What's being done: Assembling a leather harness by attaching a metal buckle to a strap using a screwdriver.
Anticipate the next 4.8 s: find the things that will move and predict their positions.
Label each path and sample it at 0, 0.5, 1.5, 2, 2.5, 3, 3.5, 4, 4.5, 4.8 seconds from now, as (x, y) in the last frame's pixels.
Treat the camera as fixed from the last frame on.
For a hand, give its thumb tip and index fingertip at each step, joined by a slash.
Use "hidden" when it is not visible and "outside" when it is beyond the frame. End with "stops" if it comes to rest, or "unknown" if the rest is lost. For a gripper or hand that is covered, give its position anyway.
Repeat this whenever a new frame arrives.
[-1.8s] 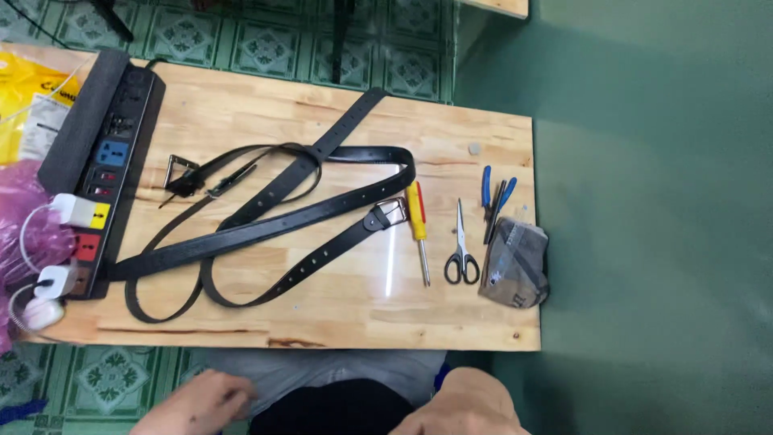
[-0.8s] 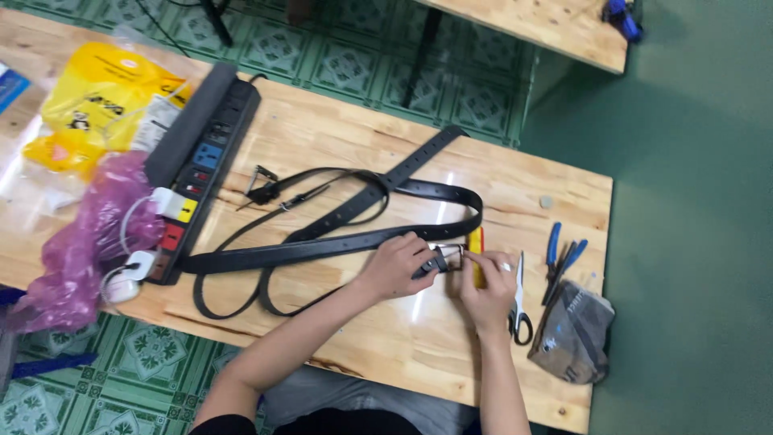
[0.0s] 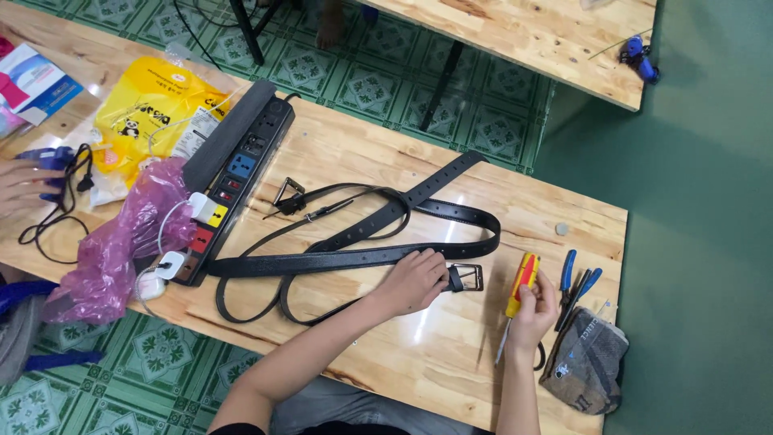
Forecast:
yellow and red screwdriver: (516, 300) (508, 295) (506, 282) (507, 281) (507, 281) (505, 279) (501, 279) (507, 279) (508, 277) (515, 278)
left hand: (446, 283)/(438, 282) (448, 270)/(442, 273) (431, 280)/(441, 248) (430, 279)/(442, 250) (433, 277)/(440, 255) (442, 264)/(442, 253) (444, 269)/(445, 257) (429, 276)/(448, 257) (433, 254)/(450, 244) (431, 251)/(437, 261)
right hand: (526, 287)/(537, 272) (518, 283)/(522, 268) (520, 282)/(530, 267) (521, 279)/(532, 270) (520, 279)/(534, 265) (518, 278)/(529, 273) (517, 280)/(534, 277) (525, 280)/(543, 276) (525, 278)/(541, 278) (531, 278)/(560, 271)

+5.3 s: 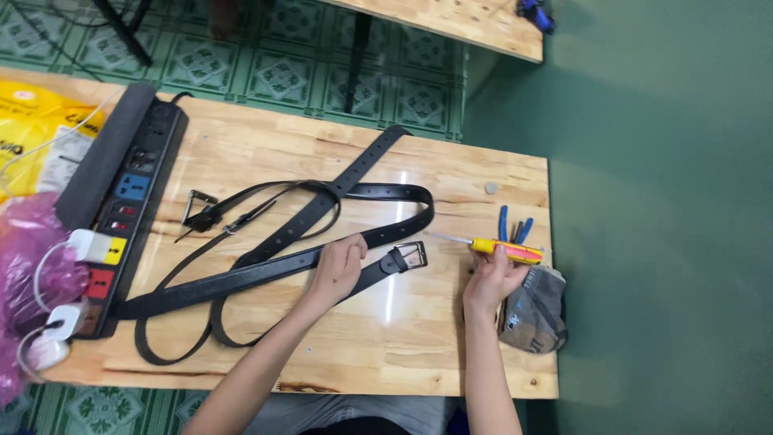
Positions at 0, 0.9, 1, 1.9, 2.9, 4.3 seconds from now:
yellow and red screwdriver: (486, 245) (587, 308) (584, 308) (562, 312) (480, 277) (437, 272)
black-handled scissors: (487, 305) (489, 291) (487, 291) (477, 243) (461, 232) (461, 232)
left hand: (353, 245)/(364, 258) (473, 321)/(480, 324) (480, 322)/(480, 322) (477, 270)/(475, 269) (400, 280)/(394, 258) (377, 267)/(392, 264)
right hand: (501, 246)/(521, 248) (577, 311)/(587, 330) (576, 311)/(585, 330) (567, 312)/(577, 331) (497, 241)/(488, 229) (446, 246)/(434, 229)

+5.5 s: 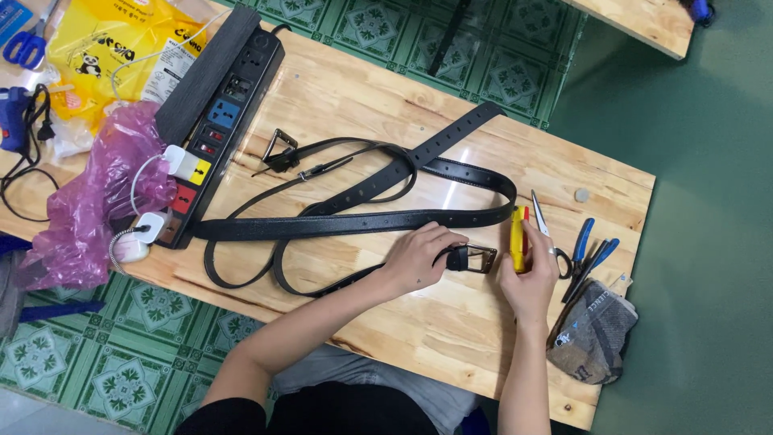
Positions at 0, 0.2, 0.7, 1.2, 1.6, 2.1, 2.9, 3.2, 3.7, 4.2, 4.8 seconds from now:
yellow and red screwdriver: (518, 251) (513, 252) (513, 248) (534, 255) stops
silver metal buckle: (481, 259) (482, 258) (479, 256) (483, 258) (485, 261) (486, 266) (488, 269) (487, 272) (490, 274) (489, 270) (490, 266)
left hand: (445, 255)/(464, 241) (448, 257)/(465, 244) (448, 260)/(465, 244) (449, 256)/(468, 232) (452, 259)/(463, 234) (454, 264)/(457, 243) stops
right hand: (508, 260)/(523, 222) (507, 255)/(519, 220) (505, 246)/(519, 225) (473, 272)/(482, 237) (466, 271)/(505, 226) (459, 265)/(473, 238) (459, 267)/(467, 234) (457, 272)/(465, 231) (458, 271)/(464, 221) (463, 267)/(463, 226) (461, 275)/(463, 230)

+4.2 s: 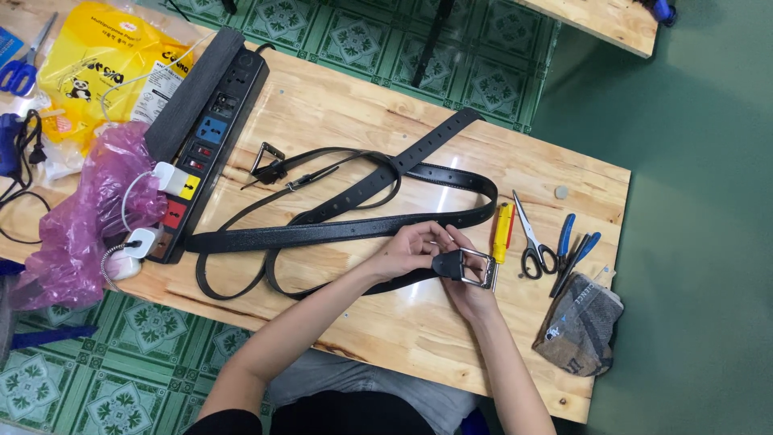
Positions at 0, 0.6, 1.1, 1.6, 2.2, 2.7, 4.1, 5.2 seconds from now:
silver metal buckle: (477, 268) (478, 264) (474, 252) (475, 257) (479, 251) (480, 260) (496, 265) (477, 265)
folded black leather buckle tab: (446, 265) (448, 262) (445, 251) (447, 258) (449, 256) (454, 259) (477, 257) (458, 257)
right hand: (449, 265)/(448, 226) (448, 273)/(449, 230) (443, 262)/(460, 237) (435, 260)/(453, 231) (471, 255)/(482, 243) (543, 264)/(553, 241) (465, 262)/(492, 257) (468, 263)/(467, 257)

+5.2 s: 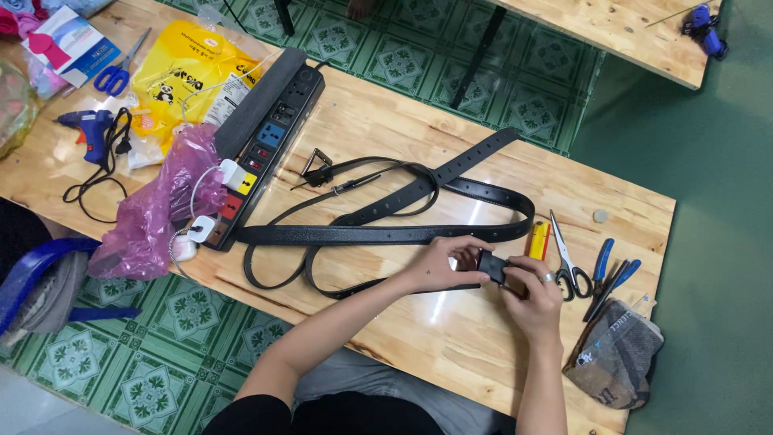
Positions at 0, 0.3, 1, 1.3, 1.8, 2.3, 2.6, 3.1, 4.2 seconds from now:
silver metal buckle: (513, 278) (530, 273) (507, 275) (508, 270) (506, 272) (499, 275) (500, 266) (494, 264) (488, 274)
folded black leather buckle tab: (495, 268) (513, 262) (485, 263) (484, 256) (484, 258) (489, 258) (490, 254) (497, 256) (488, 260)
left hand: (487, 280)/(492, 249) (487, 274)/(494, 244) (488, 279)/(494, 251) (484, 269)/(489, 245) (485, 271)/(491, 247) (482, 255)/(494, 243) (479, 253)/(481, 244) (481, 262)/(489, 251) (472, 261)/(481, 258)
right hand: (505, 276)/(504, 270) (525, 269)/(527, 266) (501, 273)/(497, 268) (509, 265)/(509, 265) (505, 267)/(503, 268) (503, 269)/(501, 269) (506, 270)/(502, 271) (507, 268)/(506, 274) (492, 270)/(493, 264)

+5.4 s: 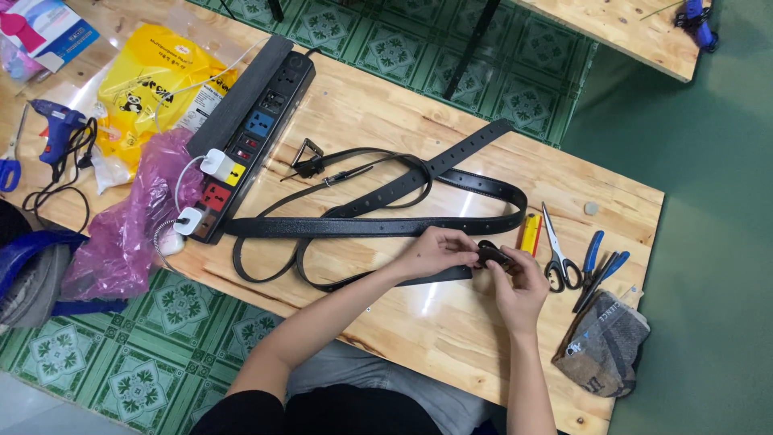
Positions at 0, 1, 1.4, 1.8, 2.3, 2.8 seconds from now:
silver metal buckle: (489, 260) (484, 265) (483, 268) (480, 260) (469, 232) (479, 256)
folded black leather buckle tab: (490, 251) (491, 254) (495, 255) (486, 244) (516, 242) (500, 248)
left hand: (476, 260)/(479, 251) (471, 262)/(482, 246) (472, 259)/(486, 250) (468, 247)/(477, 235) (460, 230)/(467, 221) (468, 244)/(476, 235)
right hand: (491, 260)/(505, 248) (485, 266)/(505, 236) (483, 264)/(496, 242) (507, 266)/(498, 247) (509, 263)/(519, 247) (499, 259)/(507, 249)

